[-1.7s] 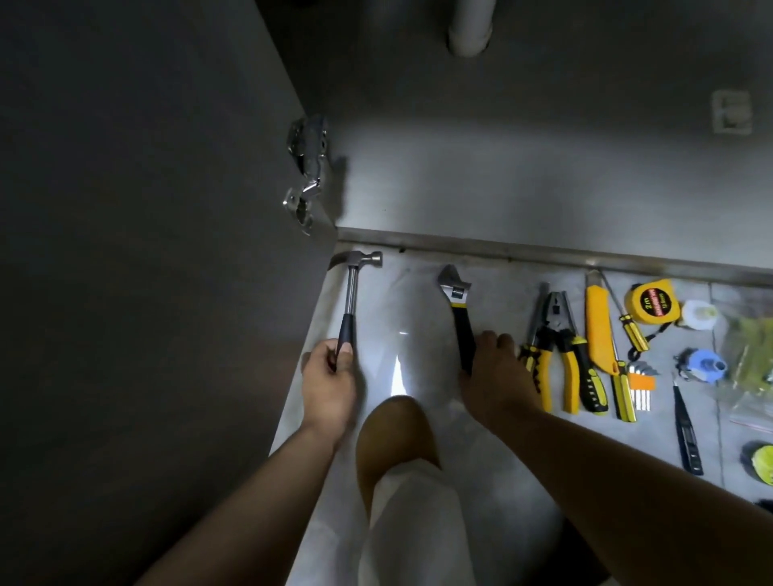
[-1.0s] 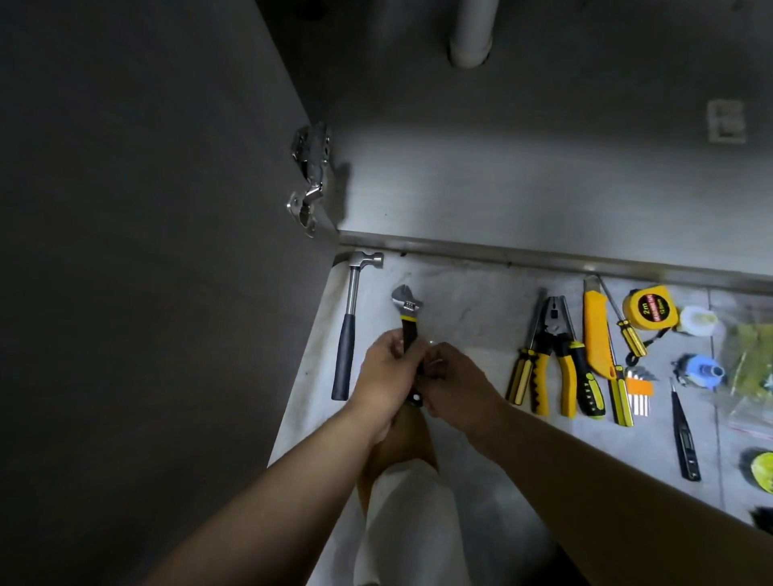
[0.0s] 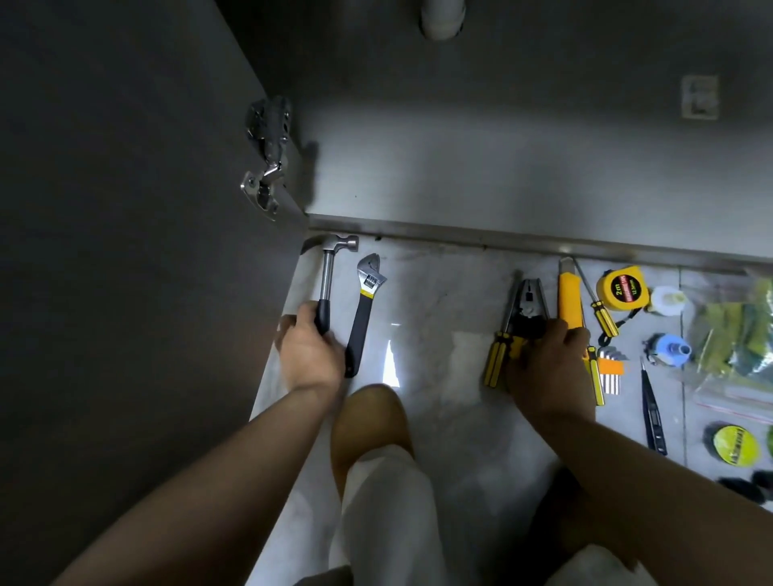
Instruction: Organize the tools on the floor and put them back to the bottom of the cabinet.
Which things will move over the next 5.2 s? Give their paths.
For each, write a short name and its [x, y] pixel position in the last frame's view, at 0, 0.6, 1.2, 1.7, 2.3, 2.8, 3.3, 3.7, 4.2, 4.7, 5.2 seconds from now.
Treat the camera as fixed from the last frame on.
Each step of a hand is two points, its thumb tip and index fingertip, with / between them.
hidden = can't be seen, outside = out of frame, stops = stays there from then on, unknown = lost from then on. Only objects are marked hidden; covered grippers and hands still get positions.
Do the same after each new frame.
yellow-handled pliers: [528, 325] [528, 325] [524, 327] [476, 333] [393, 305] [391, 303] [392, 287] [390, 303] stops
screwdriver with thick black and yellow grip: [554, 335] [554, 335] [554, 335] [554, 335] [554, 335] [554, 335] [568, 340] [563, 364] [469, 322] [424, 304] [422, 303]
yellow striped screwdriver: [504, 332] [504, 332] [504, 332] [504, 332] [504, 332] [504, 332] [504, 332] [510, 333] [513, 334] [469, 331] [448, 322]
left hand: [324, 339]/[323, 309] [349, 327]/[331, 308] [355, 338]/[345, 329] [459, 337]/[461, 352] [413, 326]/[380, 312] [405, 323]/[374, 301] [432, 330]/[411, 308] [502, 386]/[518, 354] [457, 335]/[459, 342] [435, 348]/[431, 316] [410, 355]/[429, 314]
right hand: [522, 358]/[544, 335] [509, 358]/[544, 342] [505, 366]/[550, 336] [445, 363]/[480, 348] [501, 364]/[505, 348] [567, 332]/[595, 327] [556, 345]/[574, 339] [558, 375]/[560, 376] [493, 367]/[502, 356] [469, 349]/[481, 341] [446, 335]/[453, 333]

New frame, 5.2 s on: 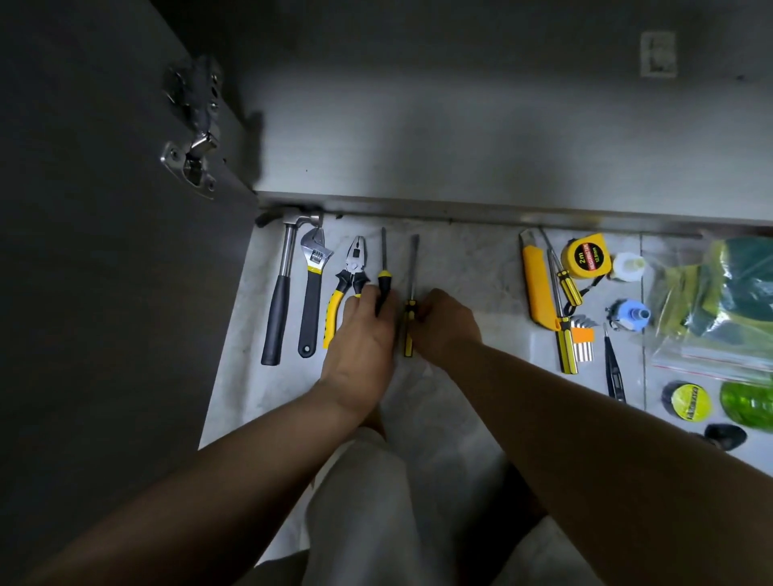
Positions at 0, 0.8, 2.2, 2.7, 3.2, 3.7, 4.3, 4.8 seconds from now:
yellow striped screwdriver: [412, 300] [413, 291] [400, 277] [407, 276] stops
yellow striped screwdriver: [563, 320] [556, 323] [420, 289] [430, 282] stops
small yellow screwdriver: [563, 272] [563, 272] [552, 277] [548, 283] [435, 301] [431, 298] [438, 297] [441, 299]
yellow utility knife: [539, 282] [539, 282] [539, 282] [539, 282] [539, 282] [497, 286] [475, 295] [472, 292]
left hand: [377, 336]/[394, 292] [406, 356]/[414, 321] [412, 351]/[423, 299] [405, 354]/[423, 290] [411, 339]/[428, 288] [412, 340]/[424, 290] [424, 338]/[436, 310] [472, 325]/[476, 308]
right hand: [412, 313]/[420, 311] [549, 351]/[561, 350] [557, 311]/[565, 293] [537, 309]/[554, 320] [440, 323]/[448, 326] [486, 331]/[479, 300] [497, 348]/[494, 312] [567, 301]/[582, 239]

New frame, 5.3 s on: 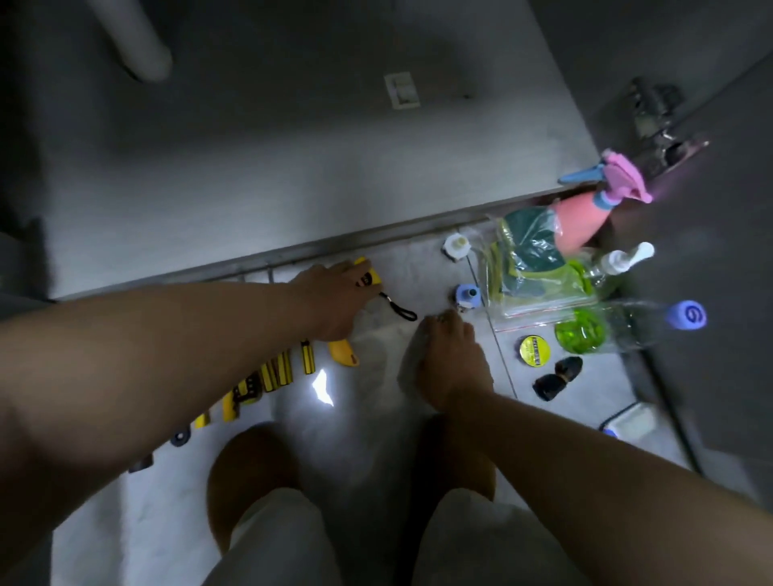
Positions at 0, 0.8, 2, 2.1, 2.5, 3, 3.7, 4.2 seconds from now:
claw hammer with black grip: [132, 373] [132, 373] [132, 373] [132, 373] [132, 373] [132, 373] [144, 375] [177, 394]
hex key set in orange holder: [420, 336] [399, 341] [397, 335] stops
black voltage tester pen: [473, 352] [473, 352] [438, 300] [438, 299] [437, 290] stops
left hand: [347, 317]/[381, 276] [346, 327]/[384, 278] [368, 375]/[403, 325] [369, 373]/[404, 323] [285, 375]/[303, 340] [136, 413]/[158, 402] [172, 430]/[157, 418] [214, 464]/[213, 435]
right hand: [424, 350]/[431, 320] [392, 385]/[396, 331] [447, 321]/[455, 305] [449, 322]/[461, 296] [390, 362]/[384, 338] [405, 336]/[381, 309] [279, 359]/[264, 368] [160, 403]/[206, 366]

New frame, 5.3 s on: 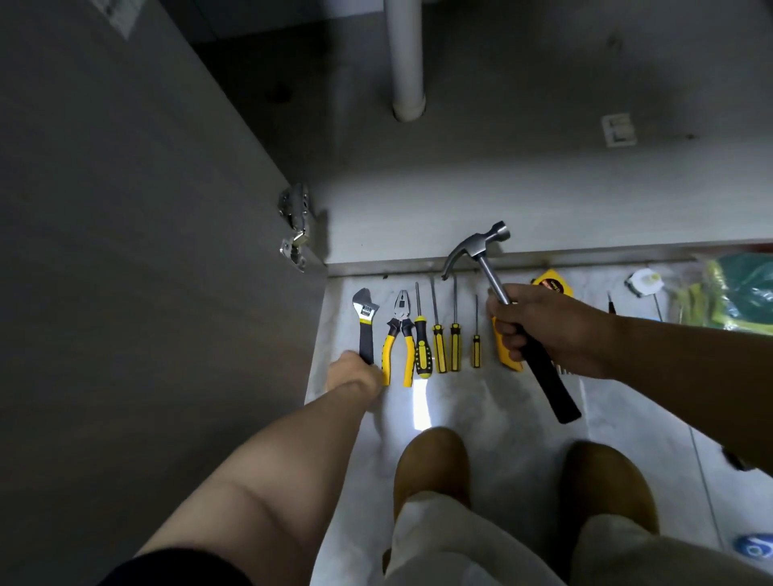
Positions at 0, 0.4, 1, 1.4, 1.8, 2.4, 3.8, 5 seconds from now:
claw hammer with black grip: [513, 317] [542, 253] outside [749, 149] [419, 156] [354, 184] [341, 182] [341, 182]
adjustable wrench: [366, 335] [384, 330] outside outside [677, 165] [492, 188] [394, 202] [366, 188]
left hand: [374, 366]/[363, 366] [384, 354]/[392, 359] unknown
right hand: [492, 310]/[498, 318] [514, 229]/[503, 246] outside outside [700, 147]/[707, 176] [494, 175]/[472, 190] [476, 250]/[470, 256] [477, 312]/[474, 317]

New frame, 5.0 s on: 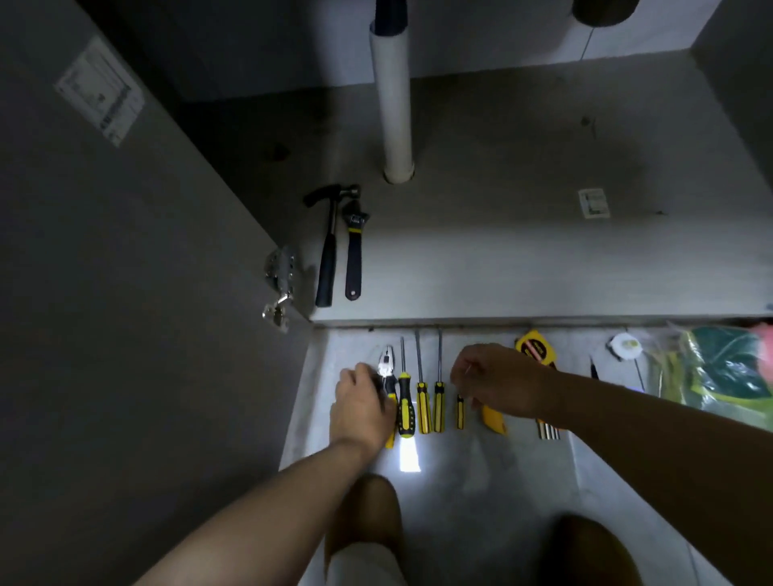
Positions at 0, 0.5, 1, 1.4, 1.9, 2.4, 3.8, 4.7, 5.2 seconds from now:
yellow-handled pliers: [384, 384] [376, 389] [375, 375] [382, 251] [381, 249] [380, 241] stops
screwdriver with thick black and yellow grip: [405, 387] [404, 383] [406, 390] [430, 333] [431, 254] [411, 242] stops
yellow striped screwdriver: [422, 383] [422, 383] [422, 383] [422, 383] [422, 383] [422, 383] [423, 407] [438, 242] [443, 244]
yellow striped screwdriver: [438, 382] [438, 382] [438, 382] [438, 382] [438, 382] [438, 382] [434, 398] [470, 251] [465, 244]
left hand: [389, 392]/[379, 375] [398, 419]/[365, 400] [391, 410]/[365, 383] [405, 295]/[374, 264] [401, 290]/[378, 240] [383, 291]/[389, 246] [417, 446]/[409, 436] [446, 272]/[433, 278] [436, 281]/[453, 256]
right hand: [459, 379]/[456, 384] [405, 418]/[412, 397] [390, 416]/[403, 418] [437, 361]/[450, 369] [423, 277]/[433, 280] [413, 268]/[423, 261] [434, 423]/[444, 432] [468, 279]/[477, 281] [462, 283]/[473, 252]

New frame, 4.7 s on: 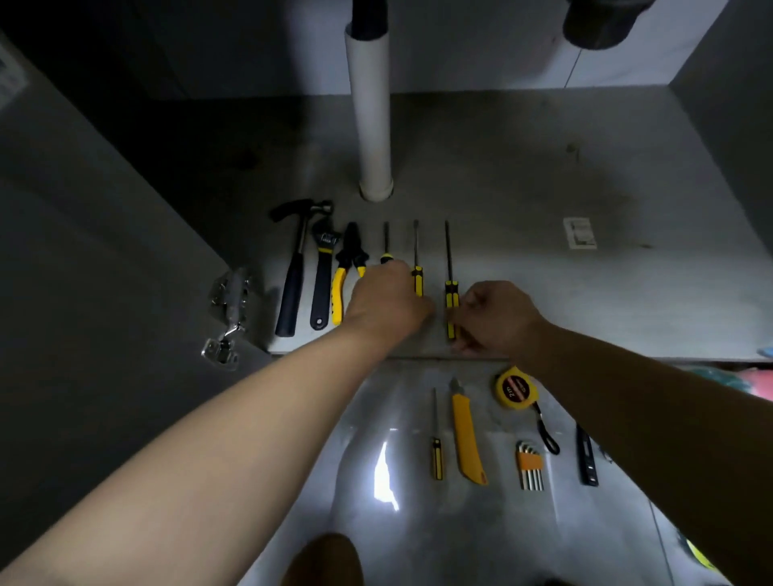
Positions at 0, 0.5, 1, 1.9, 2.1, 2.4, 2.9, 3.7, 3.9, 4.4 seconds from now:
yellow striped screwdriver: [417, 268] [422, 270] [412, 264] [401, 260] [401, 260] [401, 260] [401, 260] [401, 260] [401, 260] [393, 256]
yellow striped screwdriver: [451, 282] [445, 272] [432, 267] [425, 265] stops
small yellow screwdriver: [436, 439] [436, 439] [436, 439] [436, 439] [436, 436] [430, 429] [441, 321] [457, 284] [457, 284] [443, 281]
yellow utility knife: [466, 434] [466, 434] [466, 434] [466, 434] [463, 431] [463, 428] [507, 364] [487, 278] [486, 265] [486, 276]
left hand: [423, 303]/[409, 310] [412, 314]/[432, 285] [393, 306]/[408, 269] [445, 406]/[448, 398] [446, 469]/[456, 438] [433, 470]/[445, 445] [451, 356]/[454, 324] [417, 307]/[434, 287] [413, 306]/[426, 288] [413, 317]/[426, 283]
right hand: [448, 312]/[457, 315] [441, 316]/[454, 281] [430, 312]/[432, 272] [481, 426]/[473, 411] [467, 452]/[486, 429] [451, 451]/[475, 437] [505, 386]/[513, 391] [473, 305]/[486, 275] [447, 313]/[453, 295] [481, 322]/[486, 280]

